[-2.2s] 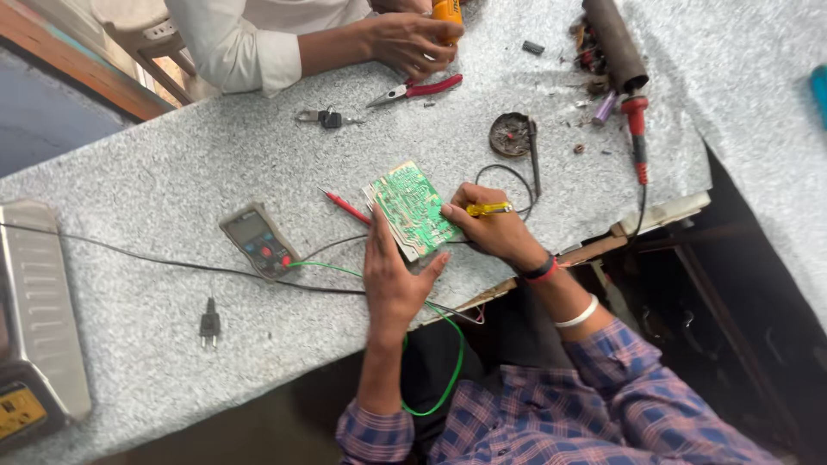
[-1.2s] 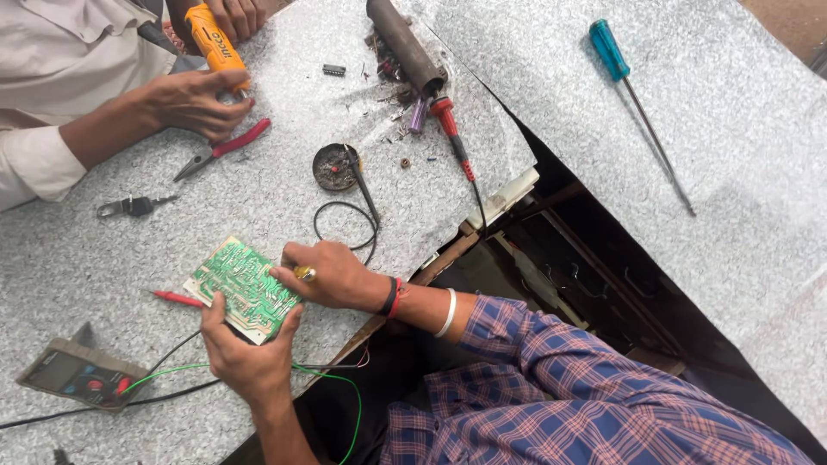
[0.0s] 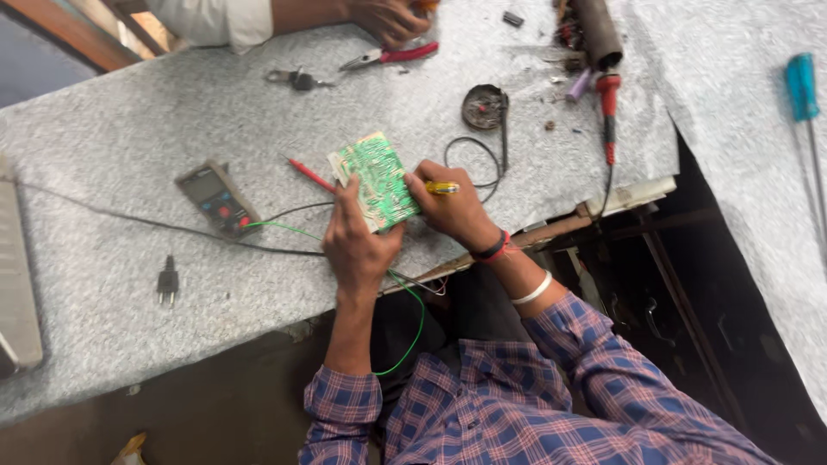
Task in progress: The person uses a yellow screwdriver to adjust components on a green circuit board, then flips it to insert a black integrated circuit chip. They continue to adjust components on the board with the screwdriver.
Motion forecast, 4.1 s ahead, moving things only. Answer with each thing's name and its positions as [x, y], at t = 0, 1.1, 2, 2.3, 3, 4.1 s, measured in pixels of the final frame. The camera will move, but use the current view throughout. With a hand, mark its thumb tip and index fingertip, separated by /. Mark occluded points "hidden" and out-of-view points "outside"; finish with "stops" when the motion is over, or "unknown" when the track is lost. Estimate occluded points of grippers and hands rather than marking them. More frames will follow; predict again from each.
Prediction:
green circuit board: [376, 181] [354, 161] [378, 164] [384, 183] [394, 162] [400, 151]
yellow screwdriver: [439, 187] hidden [450, 172] [453, 187] [456, 201] [482, 199]
left hand: [405, 212]/[354, 172] [466, 168]/[324, 79] [463, 253]/[456, 199] [433, 236]/[435, 234] [400, 199]/[386, 184] [392, 185]/[381, 167]
right hand: [405, 178]/[417, 185] [418, 186]/[435, 188] [422, 193]/[427, 189] [417, 178]/[426, 189] [412, 194]/[423, 202] [440, 175]/[435, 170]

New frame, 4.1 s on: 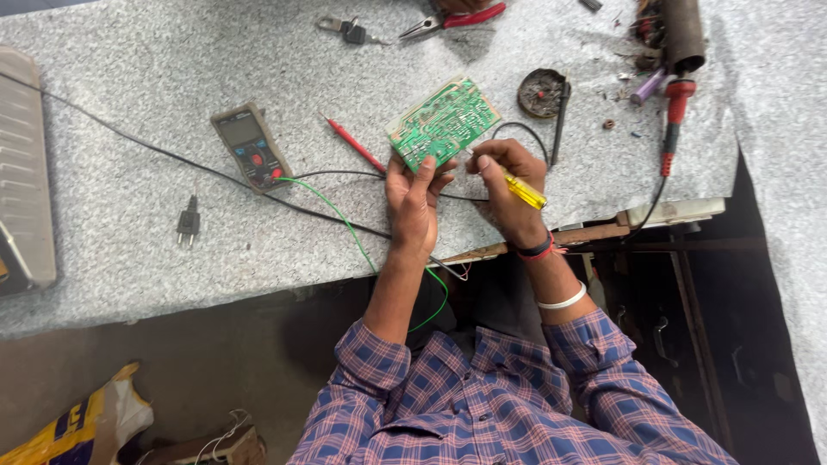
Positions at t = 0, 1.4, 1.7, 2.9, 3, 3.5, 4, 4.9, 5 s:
green circuit board: [443, 124] [435, 133] [430, 134] [441, 134] [440, 135] [441, 135] [439, 141] stops
yellow screwdriver: [521, 189] [498, 200] [502, 192] [490, 196] [487, 198] [484, 201] [493, 197] stops
left hand: [429, 159]/[419, 138] [436, 172]/[425, 153] [436, 171]/[421, 150] [432, 178]/[405, 147] [429, 182]/[404, 148] [428, 181]/[403, 149] [430, 175]/[409, 152] [435, 183]/[413, 157] [436, 180]/[418, 155]
right hand: [481, 157]/[476, 150] [458, 179]/[458, 171] [462, 169]/[463, 164] [454, 182]/[459, 176] [453, 185]/[458, 180] stops

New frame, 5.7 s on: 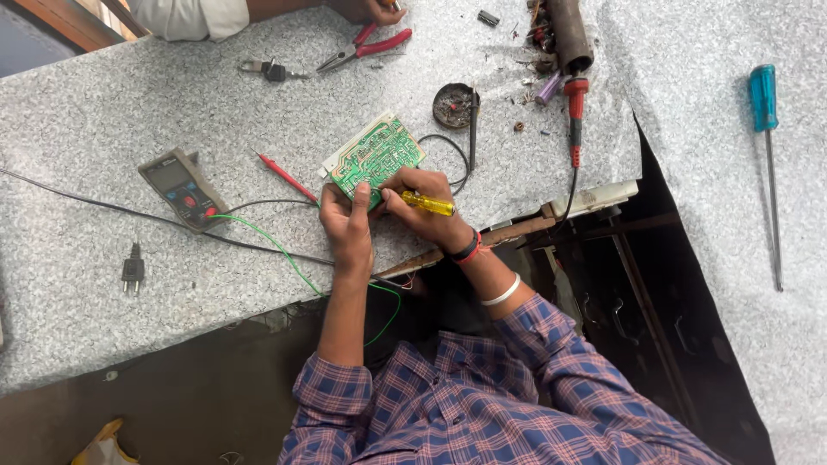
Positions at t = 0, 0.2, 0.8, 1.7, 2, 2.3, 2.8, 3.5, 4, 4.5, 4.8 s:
green circuit board: [375, 158] [379, 152] [385, 150] [387, 147] [390, 148] [393, 151] [391, 151] [388, 148] [382, 148] [385, 148] [388, 152]
yellow screwdriver: [425, 201] [424, 203] [431, 209] [442, 198] [447, 193] [447, 192] [447, 196] [450, 198] [453, 196] [456, 197] [459, 200]
left hand: [364, 188]/[355, 176] [367, 179]/[355, 168] [366, 175]/[374, 181] [371, 172]/[384, 175] [380, 171]/[394, 176] [390, 174]/[400, 180] [389, 175]/[395, 179] [381, 176]/[387, 172] [369, 175]/[380, 171] [376, 176]/[379, 168] [377, 181]/[378, 172]
right hand: [386, 195]/[388, 191] [385, 192]/[386, 187] [394, 185]/[389, 183] [407, 176]/[388, 166] [411, 169]/[394, 165] [411, 166]/[397, 166] [405, 170]/[396, 166] [410, 169]/[398, 161] [416, 170]/[400, 147] [420, 173]/[401, 160] [421, 174]/[402, 165]

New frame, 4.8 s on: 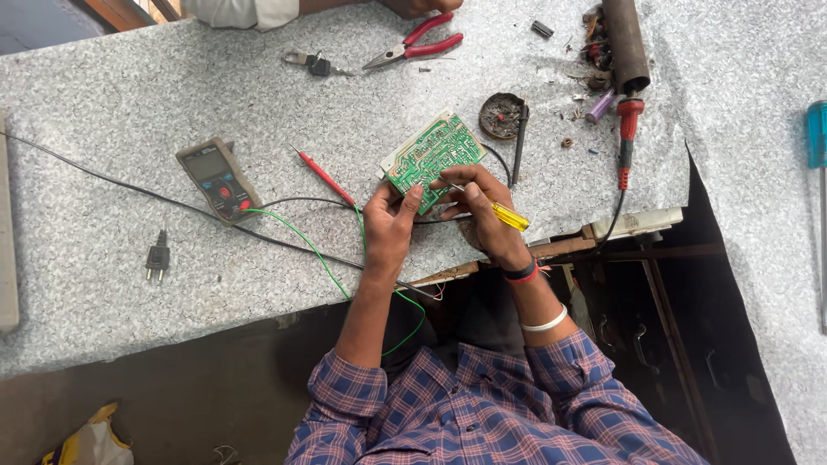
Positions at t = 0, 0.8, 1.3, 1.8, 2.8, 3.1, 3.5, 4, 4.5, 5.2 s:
left hand: [418, 188]/[418, 178] [423, 189]/[420, 177] [423, 188]/[417, 176] [428, 193]/[419, 177] [442, 204]/[422, 180] [448, 206]/[421, 177] [441, 203]/[419, 176] [430, 199]/[418, 179] stops

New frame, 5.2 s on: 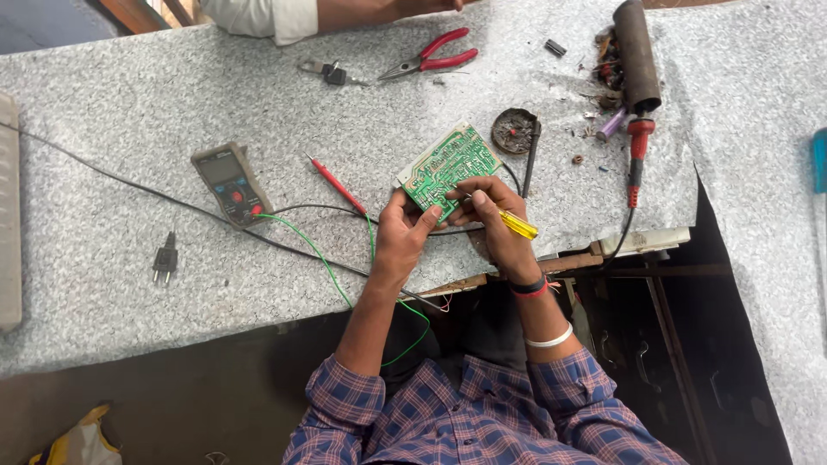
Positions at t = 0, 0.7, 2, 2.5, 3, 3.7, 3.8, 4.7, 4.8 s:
green circuit board: [448, 169] [425, 157] [441, 171] [431, 168] [422, 159] [405, 145] [424, 145] [449, 152] [441, 156]
yellow screwdriver: [514, 223] [519, 224] [474, 233] [460, 234] [449, 220] [488, 205] [482, 200] [499, 203] [499, 203]
left hand: [438, 208]/[432, 186] [416, 200]/[407, 179] [437, 212]/[425, 184] [432, 209]/[421, 188] [430, 209]/[408, 180] [397, 190]/[387, 169] [413, 188]/[406, 165] [451, 187]/[452, 173] [448, 187]/[447, 176]
right hand: [478, 193]/[462, 187] [482, 191]/[467, 179] [452, 208]/[457, 204] [444, 206]/[455, 208] [442, 200]/[447, 192] [454, 167]/[455, 172] [448, 170]/[450, 174] [453, 181]/[456, 179] [457, 182]/[450, 176]

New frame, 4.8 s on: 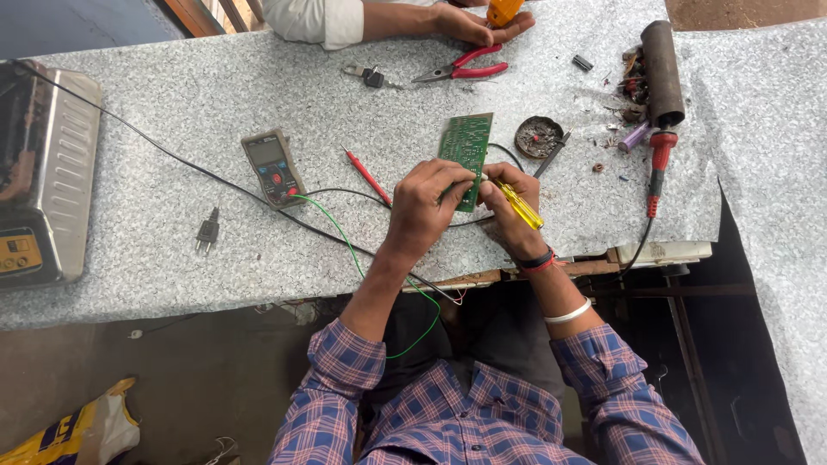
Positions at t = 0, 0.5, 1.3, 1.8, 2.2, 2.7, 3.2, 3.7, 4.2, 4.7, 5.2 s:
green circuit board: [465, 155] [470, 168] [448, 158] [444, 158] [441, 158] [444, 160] [449, 168] [457, 176] stops
yellow screwdriver: [518, 204] [526, 198] [530, 182] [519, 183] [500, 176] [488, 184] [492, 189] [499, 185] stops
left hand: [469, 184]/[470, 173] [459, 163]/[456, 158] [422, 158]/[427, 158] [422, 152]/[426, 151] [423, 160]/[426, 160] [428, 169]/[430, 167] [432, 177]/[431, 174] [438, 184]/[439, 178] stops
right hand: [479, 180]/[473, 176] [522, 174]/[477, 158] [518, 162]/[503, 150] [510, 159]/[509, 170] [498, 173]/[495, 170] [486, 183]/[484, 181] [485, 186]/[486, 188] [499, 179]/[497, 180] [508, 175]/[506, 179] [503, 173]/[498, 181] [506, 170]/[502, 184]

